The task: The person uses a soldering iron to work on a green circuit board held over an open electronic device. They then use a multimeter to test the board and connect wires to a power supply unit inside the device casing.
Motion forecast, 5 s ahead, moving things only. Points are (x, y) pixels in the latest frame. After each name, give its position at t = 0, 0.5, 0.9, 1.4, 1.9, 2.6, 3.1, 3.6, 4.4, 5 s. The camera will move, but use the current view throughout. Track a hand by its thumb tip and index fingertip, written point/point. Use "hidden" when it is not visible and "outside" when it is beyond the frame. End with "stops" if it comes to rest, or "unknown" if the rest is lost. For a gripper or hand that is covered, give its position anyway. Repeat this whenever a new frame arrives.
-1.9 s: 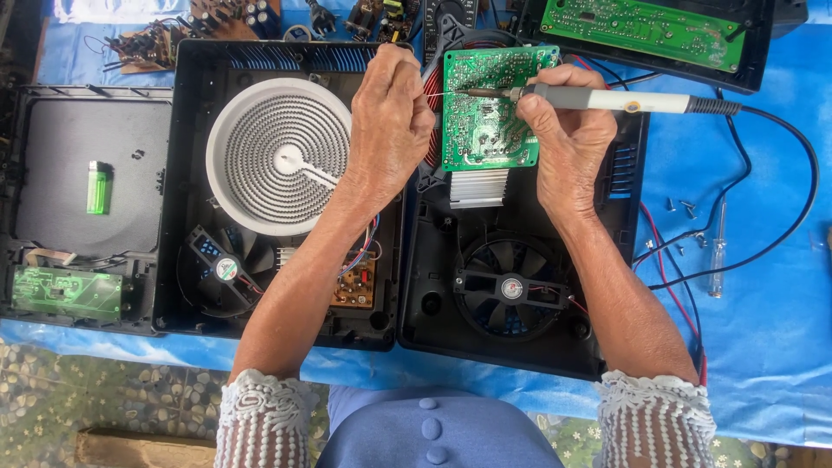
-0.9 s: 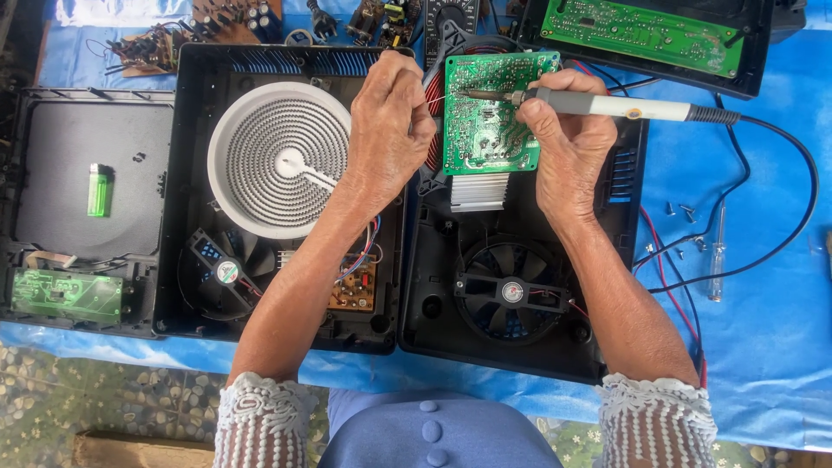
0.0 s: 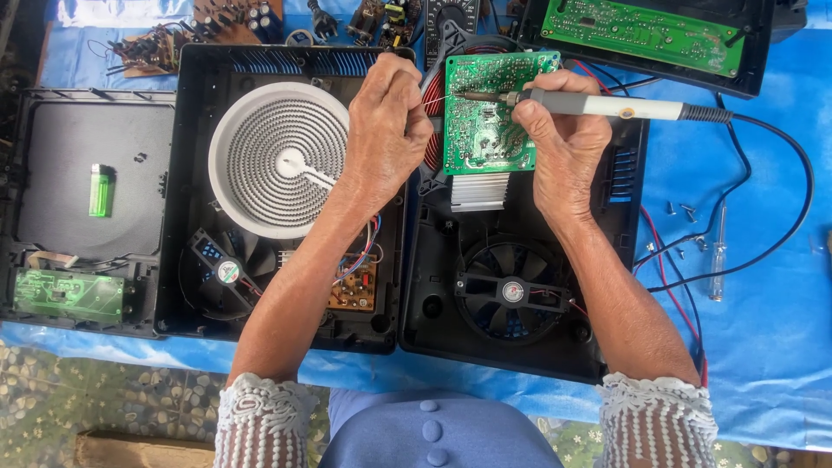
thin solder wire: (438, 100) (437, 102) (438, 104) (438, 111) stops
left hand: (402, 114)/(407, 112) (402, 117)/(406, 117) (403, 119)/(407, 117) (406, 125)/(409, 123) (406, 129)/(410, 126) stops

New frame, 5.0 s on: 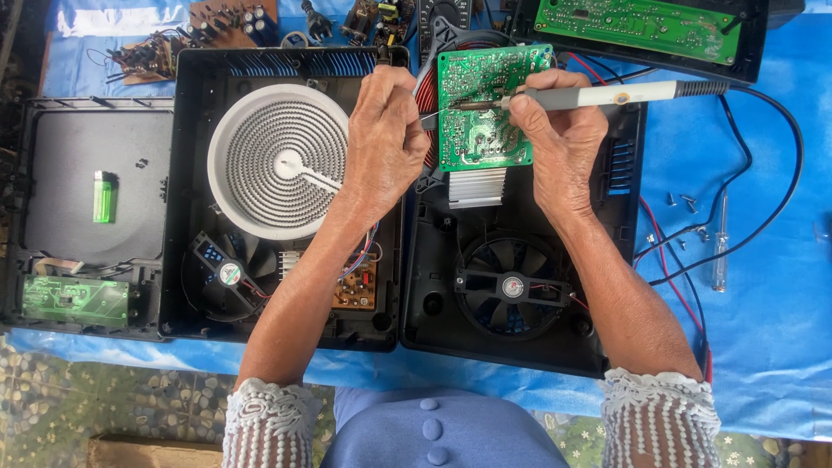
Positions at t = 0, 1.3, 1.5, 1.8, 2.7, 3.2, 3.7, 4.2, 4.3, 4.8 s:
thin solder wire: (434, 113) (435, 120) (435, 121) (436, 122) (435, 125) (434, 126) (434, 129) stops
left hand: (399, 130)/(408, 120) (401, 130)/(407, 131) (398, 132)/(407, 132) (400, 131)/(407, 133) (400, 132)/(407, 135) (402, 132)/(408, 136) (401, 133)/(407, 137) (399, 134)/(407, 140) (400, 137)/(406, 142) (397, 146)/(407, 149)

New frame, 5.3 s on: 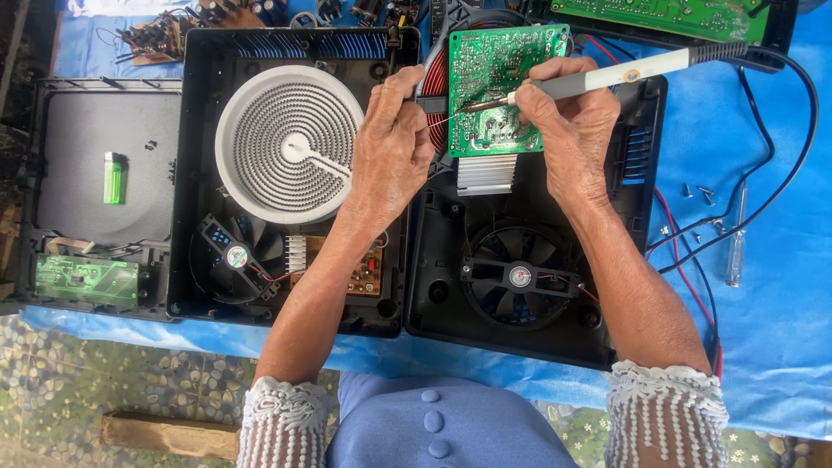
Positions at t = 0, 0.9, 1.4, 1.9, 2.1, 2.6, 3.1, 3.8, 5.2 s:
white and grey soldering iron: (591, 81) (589, 80) (589, 79) (585, 81) (582, 81) (580, 82) (580, 82) (572, 83) (582, 81)
thin solder wire: (442, 121) (444, 125) (442, 127) (442, 131) (443, 133) (440, 135) (441, 137) (441, 142) (448, 147)
left hand: (405, 130)/(415, 136) (409, 135)/(415, 143) (409, 138)/(413, 145) (411, 137)/(414, 145) (411, 136)/(414, 145) (412, 133)/(415, 149) (410, 135)/(414, 152) (418, 135)/(416, 154) (422, 121)/(421, 154)
right hand: (521, 88)/(536, 77) (519, 93)/(533, 81) (519, 93)/(533, 81) (515, 96)/(527, 87) (514, 97)/(526, 89) (511, 100)/(524, 89) (510, 100)/(523, 90) (501, 108)/(512, 95) (509, 104)/(520, 91)

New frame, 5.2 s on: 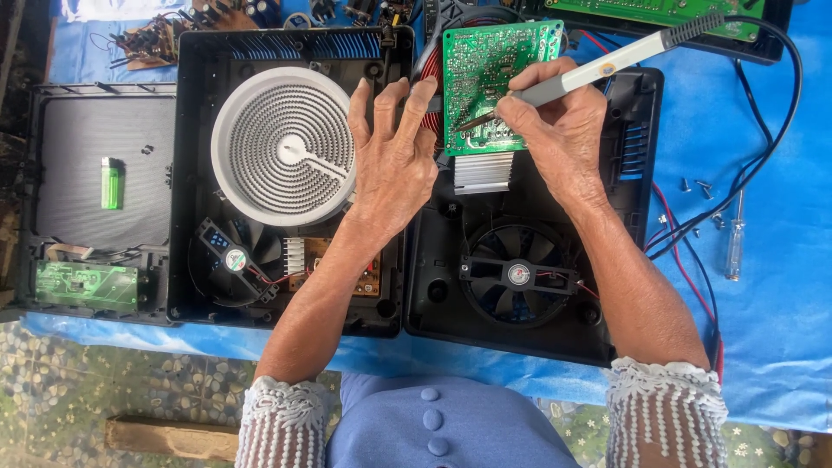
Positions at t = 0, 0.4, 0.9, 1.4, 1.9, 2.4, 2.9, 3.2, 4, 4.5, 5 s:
left hand: (417, 120)/(417, 153) (407, 115)/(413, 134) (416, 117)/(416, 147) stops

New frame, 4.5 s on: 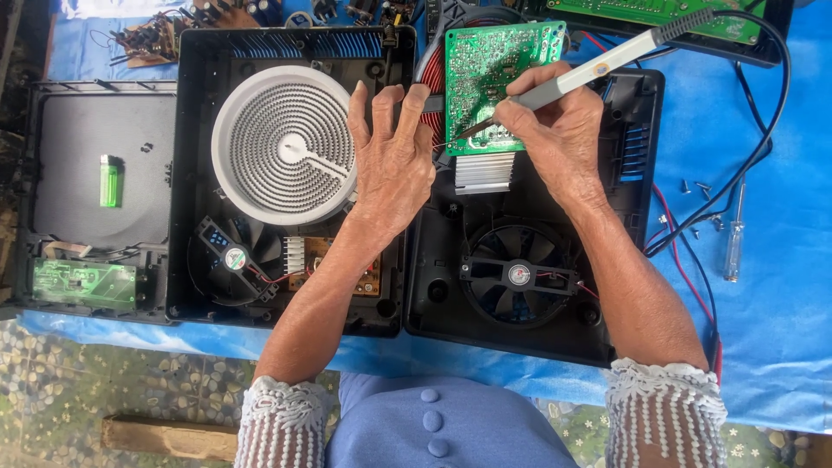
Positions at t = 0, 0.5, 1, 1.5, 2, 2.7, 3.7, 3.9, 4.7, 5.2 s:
white and grey soldering iron: (573, 78) (573, 78) (578, 73) (574, 75) (575, 75) (580, 76) (602, 67) stops
thin solder wire: (442, 144) (443, 148) (448, 149) (448, 150) (446, 150) (444, 143) (456, 132) (455, 130) (452, 130) hidden
left hand: (414, 121)/(416, 147) (414, 120)/(416, 147) (422, 121)/(422, 146) (424, 122)/(422, 148) (422, 122)/(419, 147) (412, 118)/(417, 140) (423, 106)/(429, 121) (419, 107)/(428, 139) (418, 125)/(425, 144) (419, 121)/(424, 140)
right hand: (501, 104)/(512, 94) (499, 105)/(510, 93) (506, 103)/(515, 94) (506, 106)/(514, 97) (505, 107)/(514, 98) (506, 102)/(516, 92) (526, 89)/(538, 79) stops

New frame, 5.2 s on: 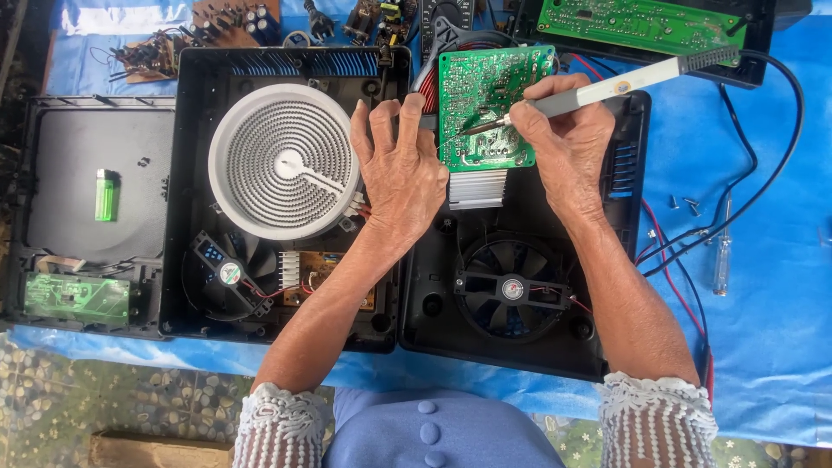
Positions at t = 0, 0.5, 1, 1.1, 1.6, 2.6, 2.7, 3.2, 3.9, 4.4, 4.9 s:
white and grey soldering iron: (589, 94) (596, 92) (599, 92) (604, 92) (605, 89) (694, 78) (703, 80) (699, 76) (645, 79) (621, 88) (623, 90)
left hand: (413, 139)/(418, 158) (414, 137)/(424, 125) (415, 143)/(420, 158) (418, 143)/(421, 158) (418, 143)/(427, 139) (478, 83)/(473, 112) (487, 76)/(479, 101) (474, 76)/(485, 75) (464, 73)/(472, 71) (457, 75)/(466, 72) (441, 59)/(455, 47)
right hand: (516, 105)/(530, 99) (521, 102)/(535, 95) (525, 99)/(539, 92) (528, 97)/(543, 90) (532, 95)/(545, 89) (623, 69)/(632, 66) (629, 67)/(639, 63) (624, 66)/(640, 58) (574, 69)/(592, 65) (554, 75)/(578, 77) (557, 79)/(574, 77)

